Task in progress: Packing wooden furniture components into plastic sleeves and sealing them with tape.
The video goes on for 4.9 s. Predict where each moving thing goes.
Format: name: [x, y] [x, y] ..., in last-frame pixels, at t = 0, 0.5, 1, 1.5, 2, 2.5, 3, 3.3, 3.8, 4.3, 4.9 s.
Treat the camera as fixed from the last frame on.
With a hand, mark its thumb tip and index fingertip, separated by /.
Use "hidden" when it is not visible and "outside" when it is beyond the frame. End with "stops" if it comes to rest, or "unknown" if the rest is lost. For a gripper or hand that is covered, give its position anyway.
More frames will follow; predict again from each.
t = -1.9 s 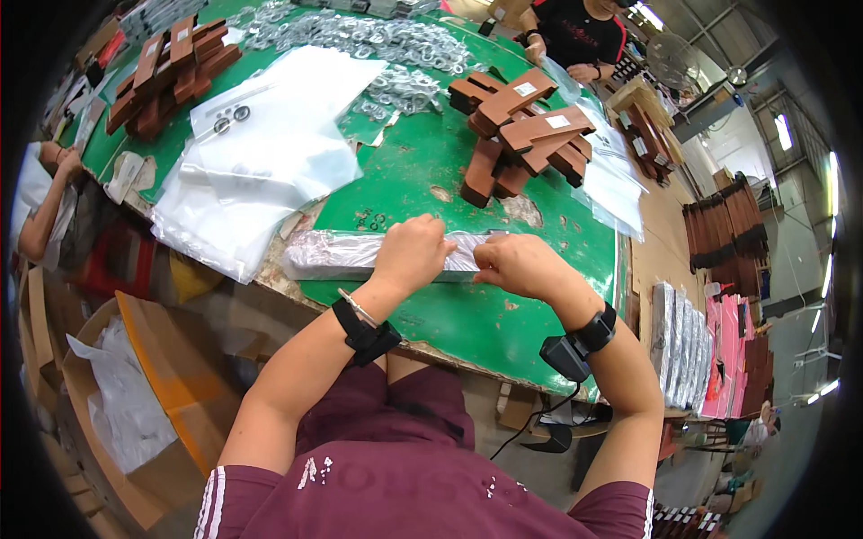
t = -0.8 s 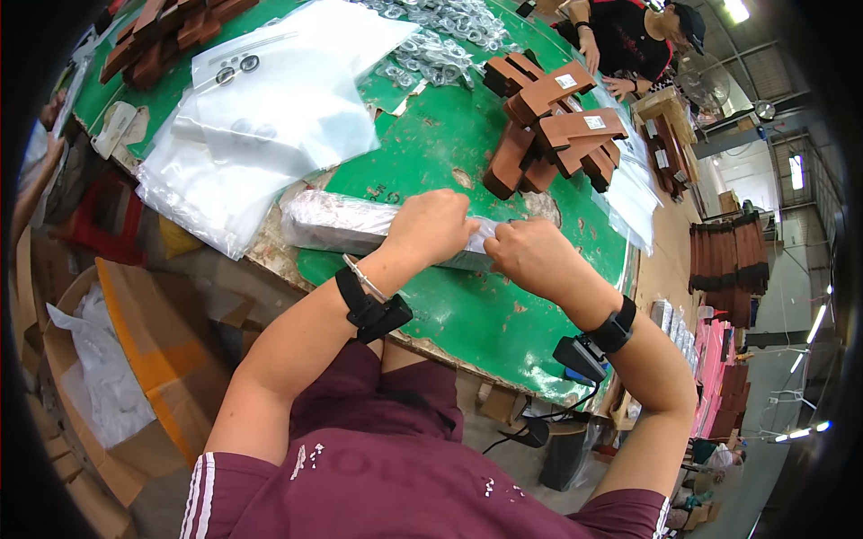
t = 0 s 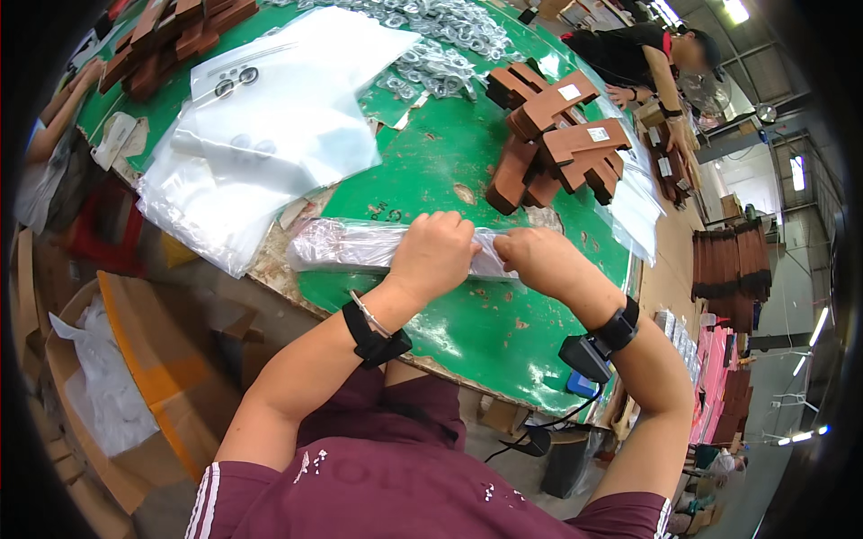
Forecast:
plastic-wrapped bundle of wooden parts: [398, 249] [409, 250] [416, 252] [435, 256] [484, 261] [504, 332] [489, 332] [518, 351] [486, 352] [487, 352] [486, 365]
left hand: [477, 250]/[463, 243] [474, 257]/[460, 251] [469, 249]/[460, 240] [470, 285]/[488, 251] [470, 230]/[466, 199] [482, 268]/[483, 236] [478, 275]/[481, 255] [471, 256]/[491, 271] [455, 270]/[469, 265] [458, 312]/[457, 269] [449, 331]/[458, 288]
right hand: [512, 262]/[509, 256] [498, 254]/[505, 231] [489, 243]/[507, 228] [524, 217]/[532, 222] [540, 253]/[551, 247] [573, 240]/[577, 237] [597, 251]/[599, 242] [560, 274]/[582, 267] [549, 263]/[551, 265] [538, 280]/[553, 276] [545, 299]/[542, 305]

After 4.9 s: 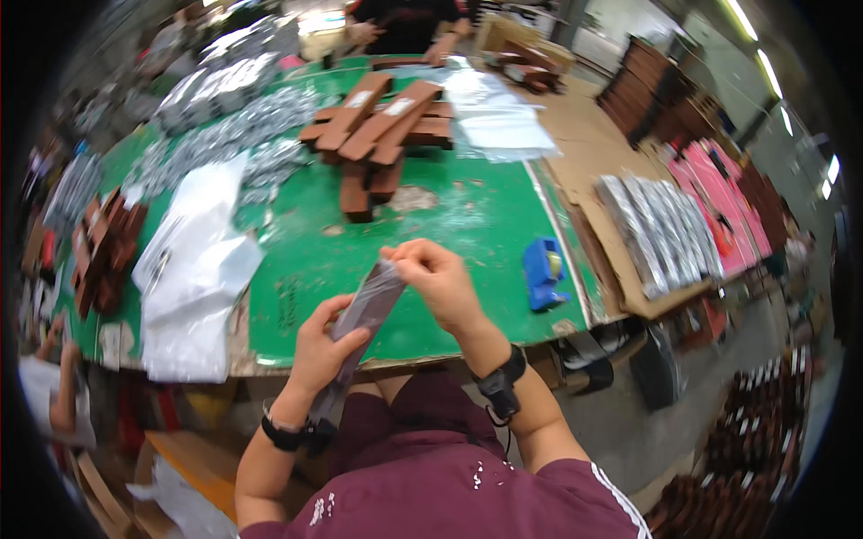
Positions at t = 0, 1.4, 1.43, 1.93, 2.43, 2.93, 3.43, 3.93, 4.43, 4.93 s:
plastic-wrapped bundle of wooden parts: [356, 334] [604, 227] [603, 226] [607, 222] [620, 227] [609, 228] stops
thin translucent wrapping sheet: hidden hidden hidden hidden hidden hidden [138, 494] [146, 489] [143, 492] [209, 369]
left hand: [362, 333]/[350, 299] [312, 327]/[308, 311] [309, 328]/[306, 312] [340, 313]/[338, 298] [307, 300]/[300, 286] [231, 310]/[216, 297] [224, 319]/[203, 302] [158, 454]/[149, 456] [150, 506]/[151, 504] [229, 370]/[230, 361]
right hand: [400, 259]/[401, 265] [617, 271]/[625, 243] [616, 269]/[624, 241] [624, 264]/[633, 238] [635, 246]/[646, 227] [475, 243]/[466, 221] [327, 317]/[310, 304] [320, 328]/[298, 319] [319, 344]/[299, 332] [281, 367]/[267, 333]

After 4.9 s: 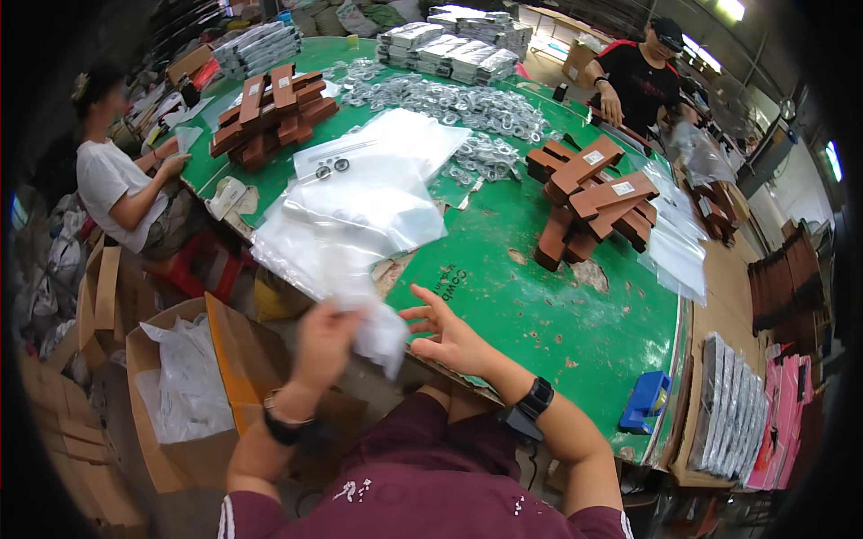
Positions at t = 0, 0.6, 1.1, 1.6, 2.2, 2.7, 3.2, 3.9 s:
thin translucent wrapping sheet: [364, 313] [484, 269] [427, 277] [474, 274] [447, 282] [476, 290] [480, 282] [470, 293]
brown wooden leg with white label: [612, 193] [612, 193] [612, 193] [612, 193] [612, 193] [612, 193] [611, 194] [646, 229]
left hand: [355, 312]/[361, 305] [452, 285]/[456, 285] [434, 284]/[434, 266] [453, 302]/[458, 264] [427, 292]/[447, 284] [430, 294]/[412, 257] [474, 372]/[484, 339] [478, 371]/[490, 330]
right hand: [408, 342]/[409, 302] [552, 271]/[556, 263] [493, 267]/[500, 255] [529, 273]/[528, 264] [471, 297]/[433, 294] [514, 315]/[519, 311] [629, 212]/[631, 229] [637, 240]/[634, 238]

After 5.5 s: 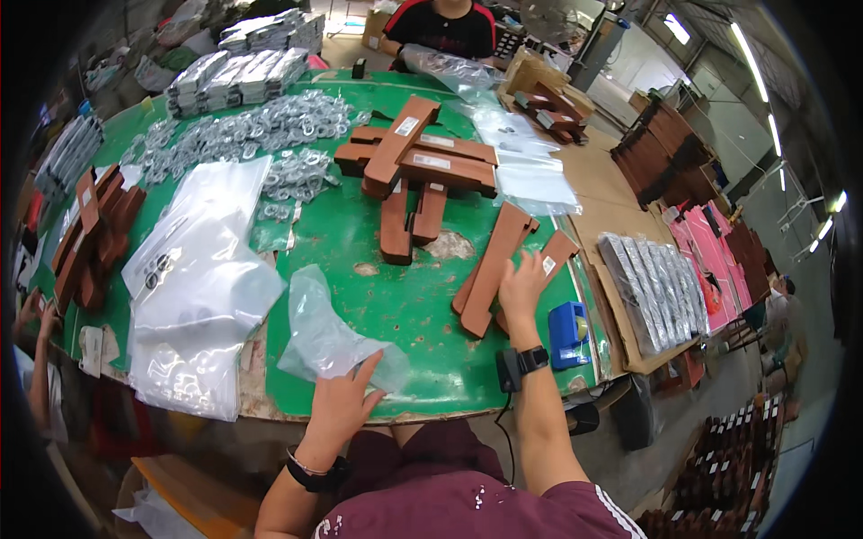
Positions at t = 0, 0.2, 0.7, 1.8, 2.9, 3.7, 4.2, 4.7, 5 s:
thin translucent wrapping sheet: [334, 340] [350, 343] [353, 331] [350, 327] [363, 332] [354, 336] stops
plain brown wooden leg: [494, 269] [502, 268] [494, 248] [350, 349] [364, 371] [350, 369] [346, 370] [358, 366] [358, 366]
plain brown wooden leg: [467, 294] [467, 294] [467, 294] [467, 294] [467, 294] [467, 294] [467, 294] [489, 250] [503, 259]
left hand: [381, 398]/[373, 353] [386, 389]/[385, 354] [408, 399]/[405, 360] [345, 415]/[341, 404] [344, 381]/[336, 378] [319, 368]/[311, 368] [308, 365]/[300, 356] [380, 387]/[365, 348] [384, 385]/[364, 342]
right hand: [498, 268]/[525, 253] [480, 268]/[507, 248] [479, 340]/[492, 289] [437, 360]/[395, 347] [399, 284]/[406, 279] [418, 346]/[422, 343] [399, 329]/[407, 327] [446, 276]/[463, 259] [482, 265]/[507, 244]

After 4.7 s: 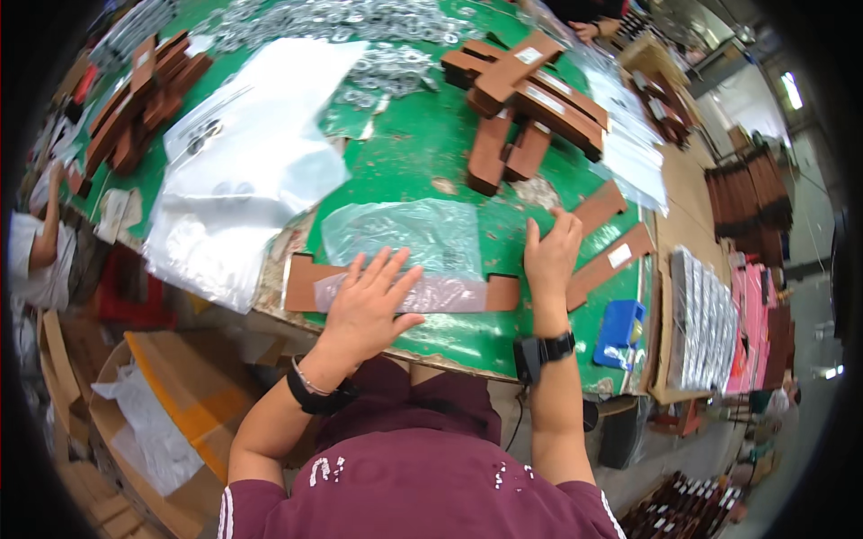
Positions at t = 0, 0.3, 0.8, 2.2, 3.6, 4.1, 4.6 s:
thin translucent wrapping sheet: [402, 253] [406, 254] [441, 227] [386, 238] [402, 292] [408, 288] [416, 318]
plain brown wooden leg: [587, 218] [586, 233] [356, 282] [391, 290] [413, 288] [409, 286] hidden
brown wooden leg with white label: [608, 264] [608, 264] [608, 264] [608, 264] [612, 265] [634, 223] [375, 282]
left hand: [418, 320]/[417, 273] [423, 319]/[419, 266] [293, 278]/[294, 218] [368, 327]/[360, 263] [420, 366]/[428, 318] [426, 360]/[430, 315] [374, 353]/[379, 333]
right hand: [524, 226]/[547, 216] [560, 229]/[590, 219] [507, 318]/[500, 265] [419, 231]/[421, 199] [570, 260]/[620, 255] [588, 288]/[634, 261] [482, 303]/[454, 280]

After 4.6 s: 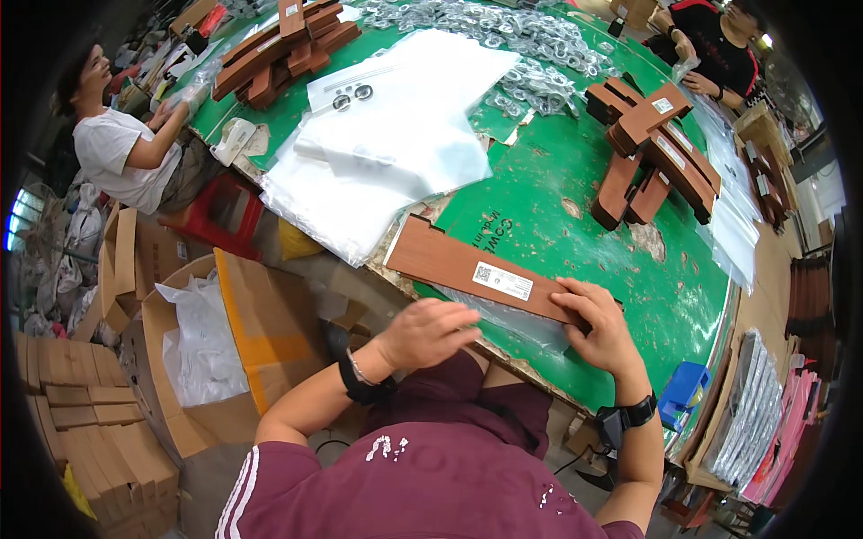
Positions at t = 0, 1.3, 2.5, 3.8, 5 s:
brown wooden leg with white label: [485, 276] [482, 284] [582, 281] stops
clear plastic sleeve with printed symbols: [405, 100] [405, 100] [405, 100] [409, 99] [411, 127]
left hand: [462, 342]/[476, 324] [446, 300]/[424, 230] [413, 229]/[412, 218] [378, 111]/[373, 115] [482, 194]/[476, 186]
right hand: [575, 324]/[559, 294] [528, 335]/[535, 271] [536, 127]/[560, 123] [543, 148]/[556, 137] [452, 166]/[442, 161]

